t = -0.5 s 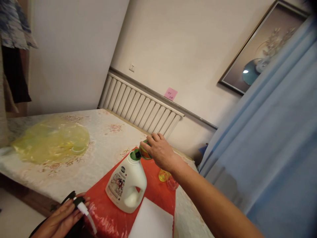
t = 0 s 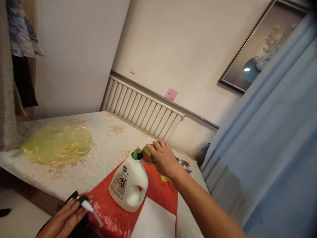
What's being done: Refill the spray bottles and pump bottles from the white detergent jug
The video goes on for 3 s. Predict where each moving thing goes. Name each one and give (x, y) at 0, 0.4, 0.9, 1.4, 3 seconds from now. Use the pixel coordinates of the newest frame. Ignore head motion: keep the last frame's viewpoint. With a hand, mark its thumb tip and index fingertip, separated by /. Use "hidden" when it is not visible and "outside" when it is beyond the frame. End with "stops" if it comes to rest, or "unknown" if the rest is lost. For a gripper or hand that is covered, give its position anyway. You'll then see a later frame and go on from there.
dark green round bottle: (150, 154) (154, 187) (155, 213) (154, 217) (155, 225)
black pump head with tube: (83, 200) (108, 178) (138, 176) (152, 194) (156, 192)
left hand: (82, 200)/(84, 193) (111, 180)/(111, 171) (141, 178)/(138, 169) (156, 201)/(157, 190) (158, 197)/(158, 189)
right hand: (156, 159)/(147, 147) (152, 202)/(159, 173) (152, 236)/(161, 195) outside/(159, 199) outside/(158, 204)

